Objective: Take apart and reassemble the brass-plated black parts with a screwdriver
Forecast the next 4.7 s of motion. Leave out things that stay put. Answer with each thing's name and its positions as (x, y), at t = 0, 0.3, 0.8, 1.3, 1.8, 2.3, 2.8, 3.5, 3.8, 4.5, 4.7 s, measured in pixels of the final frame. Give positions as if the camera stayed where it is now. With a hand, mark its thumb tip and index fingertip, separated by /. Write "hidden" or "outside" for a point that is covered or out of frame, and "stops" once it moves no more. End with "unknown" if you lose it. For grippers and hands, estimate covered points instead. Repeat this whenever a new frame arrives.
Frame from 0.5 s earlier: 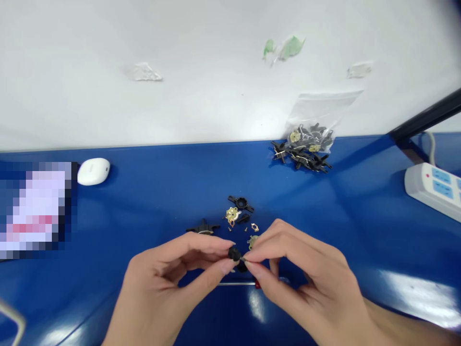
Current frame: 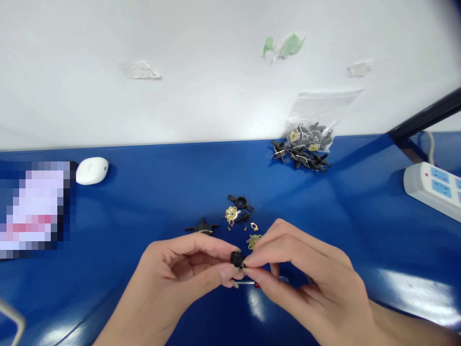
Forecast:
small black plastic knob: (237, 259) (240, 265) (243, 276) (242, 280) (242, 281) (244, 285) (253, 265) (257, 252) (254, 274) (248, 281) (247, 281)
black winged plastic housing: (241, 267) (241, 267) (241, 267) (241, 267) (241, 267) (241, 267) (241, 267) (246, 268) (245, 283) (241, 278) (241, 278)
left hand: (239, 266)/(236, 258) (244, 271)/(242, 260) (244, 286)/(242, 271) (251, 286)/(232, 230) (248, 280)/(229, 225) (248, 282)/(231, 227) (242, 281)/(248, 259) (235, 270)/(252, 262) (245, 291)/(253, 283) (253, 296)/(249, 258) (253, 295)/(250, 257)
right hand: (250, 268)/(247, 273) (249, 271)/(251, 270) (243, 285)/(247, 275) (243, 293)/(236, 284) (244, 292)/(226, 281) (244, 295)/(242, 286) (255, 278)/(251, 267) (259, 261)/(255, 252) (254, 287)/(250, 276) (253, 287)/(248, 284) (250, 290)/(248, 285)

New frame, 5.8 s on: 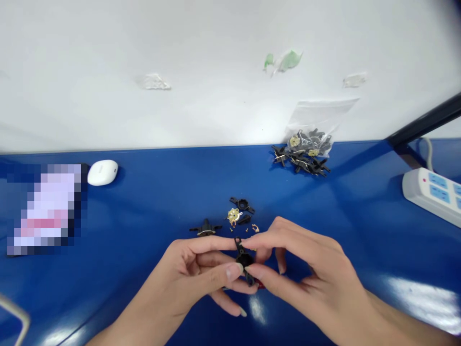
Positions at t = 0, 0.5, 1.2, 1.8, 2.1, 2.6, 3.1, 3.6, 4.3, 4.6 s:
left hand: (249, 265)/(252, 248) (247, 259)/(247, 254) (250, 273)/(250, 252) (263, 288)/(254, 271) (260, 300)/(247, 263) (256, 283)/(245, 258) (254, 275)/(244, 254) (255, 271)/(243, 254) (251, 271)/(242, 253) (251, 271)/(241, 253)
right hand: (253, 264)/(245, 253) (271, 233)/(264, 233) (254, 269)/(243, 269) (252, 273)/(249, 278) (264, 282)/(249, 277) (256, 286)/(244, 279) (264, 250)/(258, 251) (261, 223)/(258, 231) (265, 219)/(262, 222) (264, 222)/(265, 227)

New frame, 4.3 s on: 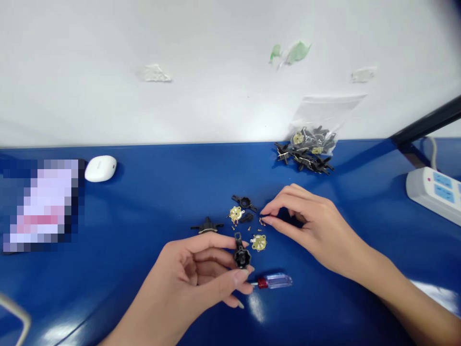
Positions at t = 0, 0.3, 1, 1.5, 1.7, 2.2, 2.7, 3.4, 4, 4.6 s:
black winged plastic housing: (242, 257) (242, 256) (244, 256) (243, 256) (241, 255) (243, 256) (244, 259) (247, 266) (248, 268) (241, 256)
small copper contact ring: (262, 222) (262, 222) (252, 260) (246, 265) (246, 261) (246, 261) (244, 267) (246, 271) (247, 271) (240, 256)
left hand: (256, 271)/(245, 252) (255, 271)/(244, 252) (257, 270)/(250, 252) (258, 275)/(250, 258) (256, 274)/(249, 257) (261, 274)/(256, 266) (256, 280)/(253, 270) (257, 284)/(254, 271) (260, 284)/(256, 249) (253, 262)/(246, 229)
right hand: (268, 217)/(265, 220) (267, 220)/(268, 226) (256, 263)/(258, 266) (252, 265)/(252, 270) (254, 261)/(251, 269) (251, 258)/(249, 269) (246, 264)/(247, 253) (251, 265)/(247, 260) (250, 263)/(244, 257) (273, 219)/(274, 221)

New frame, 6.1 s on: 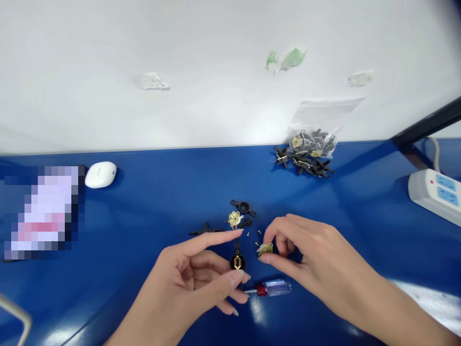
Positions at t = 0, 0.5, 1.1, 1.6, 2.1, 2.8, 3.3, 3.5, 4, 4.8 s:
round brass plate: (265, 249) (263, 239) (254, 257) (264, 250) (362, 260) (331, 254) (309, 250) (284, 232) (270, 247) (270, 247)
tiny metal pin: hidden hidden hidden hidden (312, 285) (300, 252) (291, 227) (268, 217) hidden hidden
left hand: (252, 266)/(242, 234) (249, 268)/(242, 234) (252, 268)/(240, 236) (254, 266)/(239, 234) (250, 270)/(239, 235) (249, 266)/(239, 231) (247, 270)/(239, 233) (245, 269)/(236, 231) (248, 271)/(239, 237) (245, 277)/(244, 258)
right hand: (267, 251)/(271, 252) (265, 239)/(275, 252) (252, 263)/(249, 252) (262, 241)/(264, 254) (344, 228)/(367, 265) (318, 282)/(322, 300) (278, 214)/(312, 248) (264, 208)/(275, 242) (263, 226)/(262, 231) (252, 257)/(250, 257)

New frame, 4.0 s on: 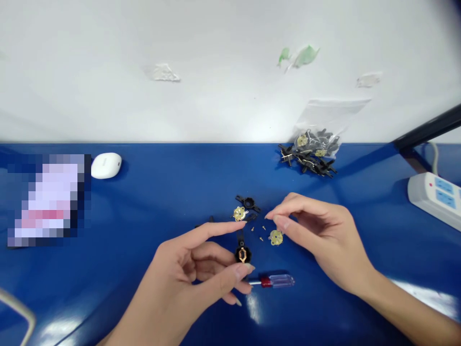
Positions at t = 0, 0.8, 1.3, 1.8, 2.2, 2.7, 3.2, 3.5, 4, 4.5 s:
small copper contact ring: (243, 254) (249, 259) (251, 257) (249, 257) (248, 258) (252, 263) (266, 237) (263, 235) (258, 232) (258, 232)
tiny metal pin: hidden hidden (269, 246) (253, 251) (251, 253) (261, 259) hidden hidden hidden hidden
left hand: (258, 261)/(246, 230) (252, 268)/(251, 250) (255, 268)/(254, 248) (254, 263)/(249, 251) (247, 265)/(248, 253) (252, 266)/(251, 257) (247, 266)/(249, 251) (244, 265)/(244, 250) (251, 260)/(243, 246) (257, 269)/(250, 254)
right hand: (271, 220)/(270, 224) (260, 248)/(259, 248) (266, 248)/(263, 249) (267, 257)/(259, 261) (263, 253)/(257, 259) (264, 258)/(262, 266) (272, 237)/(276, 244) (270, 232)/(268, 242) (270, 228)/(266, 233) (266, 258)/(258, 259)

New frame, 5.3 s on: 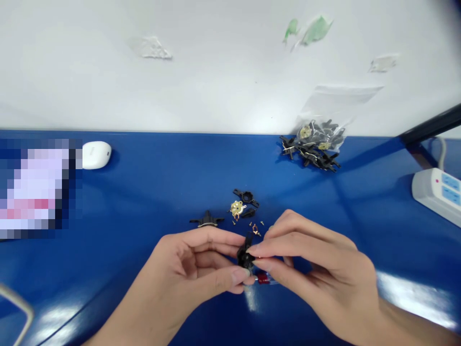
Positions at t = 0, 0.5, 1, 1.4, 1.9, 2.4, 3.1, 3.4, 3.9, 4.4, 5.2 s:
black winged plastic housing: (246, 257) (245, 257) (242, 261) (244, 266) (248, 264) (246, 270) (249, 273) (250, 275) (247, 278) (245, 280) (248, 286)
left hand: (250, 271)/(247, 247) (253, 269)/(252, 241) (261, 293)/(255, 251) (262, 279)/(259, 258) (261, 275)/(258, 260) (261, 271)/(260, 262) (257, 267)/(262, 261) (252, 250)/(265, 262) (253, 256)/(267, 262) (253, 255)/(261, 269) (256, 260)/(258, 280)
right hand: (259, 259)/(250, 257) (260, 261)/(250, 259) (260, 261)/(250, 260) (261, 264)/(249, 264) (266, 262)/(250, 260) (267, 263)/(248, 261) (264, 261)/(246, 260) (268, 260)/(250, 259) (266, 261)/(249, 259) (269, 263)/(248, 266) (264, 267)/(250, 269)

